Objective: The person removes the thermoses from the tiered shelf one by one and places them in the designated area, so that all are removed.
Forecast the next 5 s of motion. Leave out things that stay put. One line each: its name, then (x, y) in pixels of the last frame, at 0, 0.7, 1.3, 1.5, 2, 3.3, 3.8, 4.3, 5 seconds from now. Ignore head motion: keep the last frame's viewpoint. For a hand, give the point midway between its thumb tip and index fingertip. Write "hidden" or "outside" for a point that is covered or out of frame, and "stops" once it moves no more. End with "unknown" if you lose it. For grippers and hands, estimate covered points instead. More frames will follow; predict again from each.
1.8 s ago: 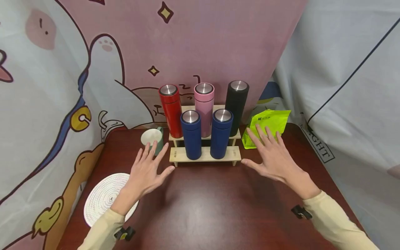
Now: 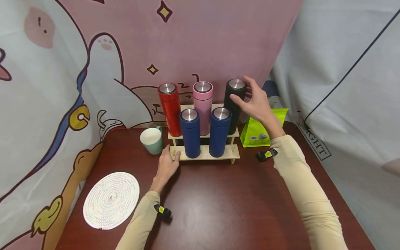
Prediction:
black thermos: (234, 106) (240, 109) (253, 114) (259, 118) (278, 126) (309, 144) stops
right hand: (242, 87) (251, 90) (268, 94) (276, 98) (297, 107) (333, 127) (332, 129) (335, 121) (308, 95)

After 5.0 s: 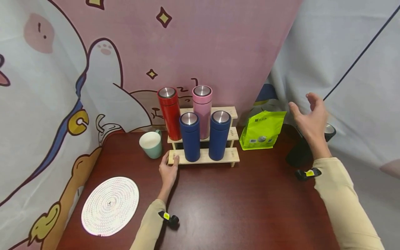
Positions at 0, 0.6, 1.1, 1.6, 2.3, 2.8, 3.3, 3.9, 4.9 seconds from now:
pink thermos: (202, 111) (202, 111) (202, 111) (202, 111) (202, 111) (203, 112) (205, 112) (217, 107) (243, 109)
right hand: (306, 98) (279, 87) (252, 82) (233, 82) (212, 88) (205, 93) (209, 94) (225, 89) (255, 86)

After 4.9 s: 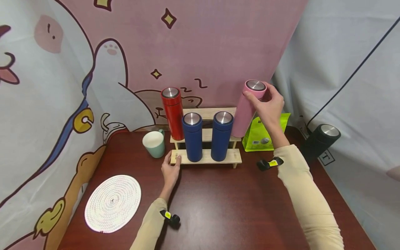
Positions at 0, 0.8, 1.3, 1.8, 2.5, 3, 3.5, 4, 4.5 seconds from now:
pink thermos: (246, 110) (268, 125) (279, 138) (286, 147) (289, 149) (288, 150) stops
right hand: (258, 87) (282, 102) (294, 119) (302, 130) (306, 134) (306, 132) (306, 113) (287, 92) (258, 79)

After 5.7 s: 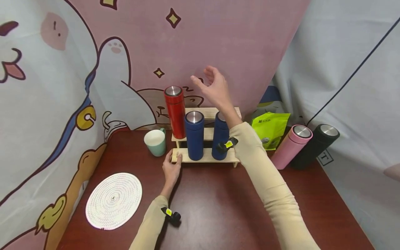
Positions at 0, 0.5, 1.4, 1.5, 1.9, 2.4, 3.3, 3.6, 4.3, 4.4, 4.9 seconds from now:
red thermos: (176, 112) (176, 112) (177, 114) (178, 113) (183, 110) (197, 105) (219, 106) (227, 104) (245, 110) (246, 111) (257, 119)
right hand: (204, 72) (187, 78) (179, 93) (180, 93) (189, 89) (203, 87) (227, 84) (235, 84) (255, 86) (257, 88) (268, 96)

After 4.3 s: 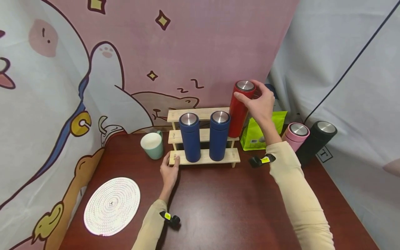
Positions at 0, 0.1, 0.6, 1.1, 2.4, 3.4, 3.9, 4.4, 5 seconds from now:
red thermos: (239, 110) (240, 112) (250, 119) (259, 127) (259, 147) (252, 146) stops
right hand: (248, 86) (250, 87) (263, 95) (272, 104) (273, 131) (271, 122) (258, 113) (240, 112) (225, 118)

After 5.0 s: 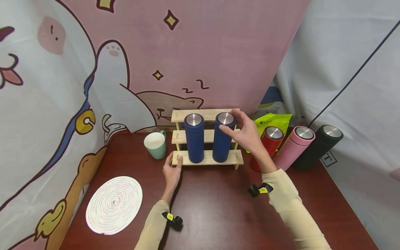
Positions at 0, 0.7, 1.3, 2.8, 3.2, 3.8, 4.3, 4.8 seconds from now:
blue thermos: (223, 138) (224, 138) (231, 142) (267, 161) (279, 167) (301, 171) (319, 173) (332, 172)
right hand: (231, 119) (229, 122) (240, 125) (282, 145) (294, 151) (320, 155) (343, 157) (359, 156)

